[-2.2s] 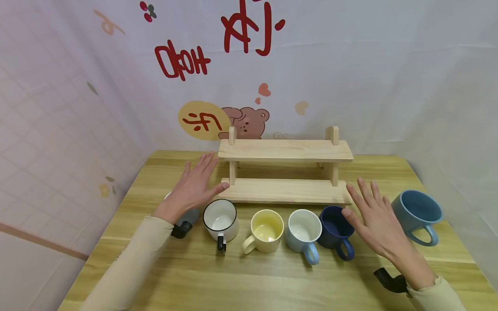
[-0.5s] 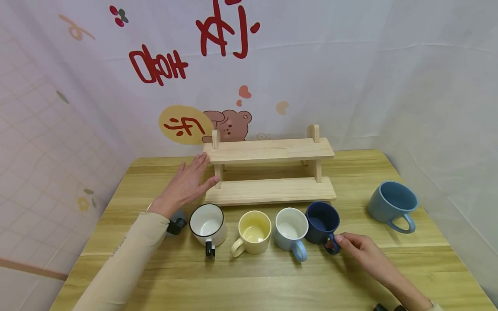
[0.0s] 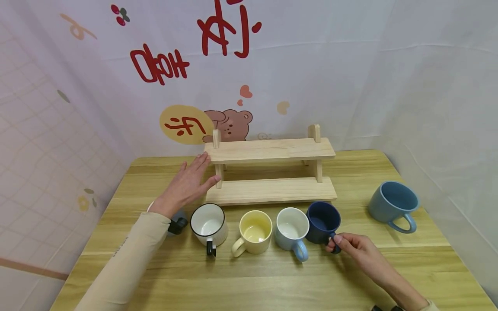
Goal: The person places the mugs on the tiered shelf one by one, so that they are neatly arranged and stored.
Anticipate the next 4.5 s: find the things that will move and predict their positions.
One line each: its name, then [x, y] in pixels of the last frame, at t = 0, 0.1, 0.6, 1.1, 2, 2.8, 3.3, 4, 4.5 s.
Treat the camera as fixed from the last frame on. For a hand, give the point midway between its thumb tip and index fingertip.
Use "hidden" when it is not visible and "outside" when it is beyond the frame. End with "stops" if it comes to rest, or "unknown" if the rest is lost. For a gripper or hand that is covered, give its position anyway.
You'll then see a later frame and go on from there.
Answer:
navy blue mug: [322, 223] [323, 223] [331, 206] [329, 181] [321, 144] [309, 135] [307, 134] stops
right hand: [334, 245] [336, 244] [346, 228] [342, 201] [329, 159] [313, 144] [309, 141] [307, 140] [316, 146]

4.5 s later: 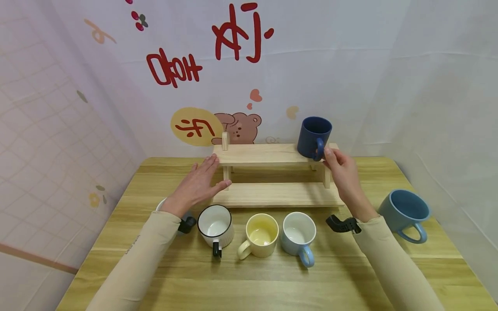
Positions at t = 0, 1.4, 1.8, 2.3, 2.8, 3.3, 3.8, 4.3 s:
light blue mug with white interior: [298, 234] [298, 234] [298, 234] [298, 234] [298, 234] [299, 233] [306, 211] [306, 184]
right hand: [324, 149] [324, 228] [317, 247] [311, 259] [305, 261] [313, 257] [320, 236] [318, 210]

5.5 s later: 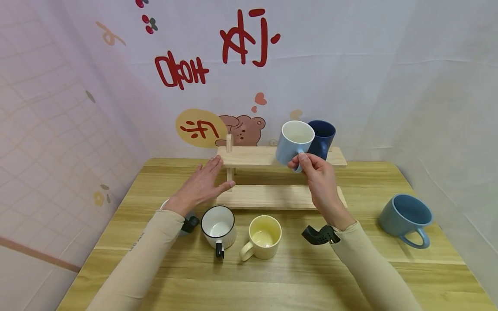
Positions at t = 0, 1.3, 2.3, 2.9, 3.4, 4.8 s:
right hand: [298, 158] [285, 150] [287, 152] [294, 156] [313, 193] [328, 209]

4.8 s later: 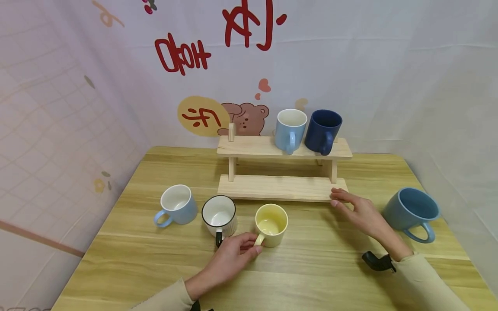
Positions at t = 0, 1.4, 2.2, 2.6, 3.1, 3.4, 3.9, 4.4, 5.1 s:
yellow mug: [271, 225] [265, 187] [260, 147] [258, 135] [257, 129] stops
left hand: [262, 248] [260, 211] [258, 164] [258, 150] [259, 139] [260, 138] [259, 138] [250, 139] [229, 160]

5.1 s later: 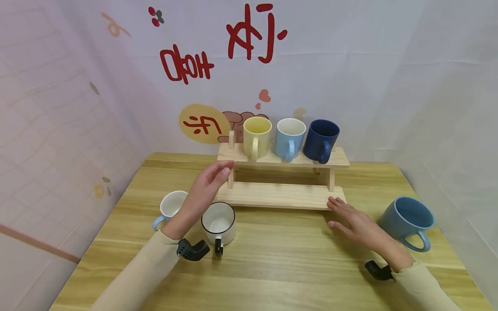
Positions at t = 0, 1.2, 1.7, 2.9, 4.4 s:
white mug with black rim and handle: [219, 224] [219, 224] [219, 224] [218, 223] [236, 192]
left hand: [231, 167] [188, 211] [195, 235] [215, 247] [230, 213]

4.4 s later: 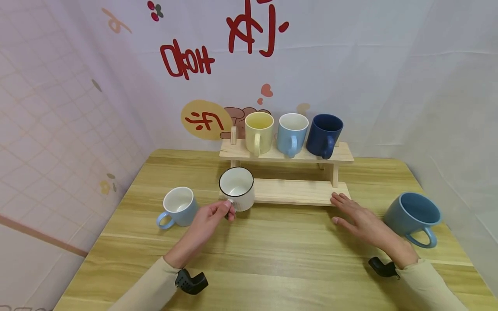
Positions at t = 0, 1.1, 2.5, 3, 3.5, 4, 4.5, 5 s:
white mug with black rim and handle: [237, 189] [248, 178] stops
left hand: [232, 210] [247, 193] [231, 196] [207, 193] [173, 194] [155, 204] [162, 216] [164, 224]

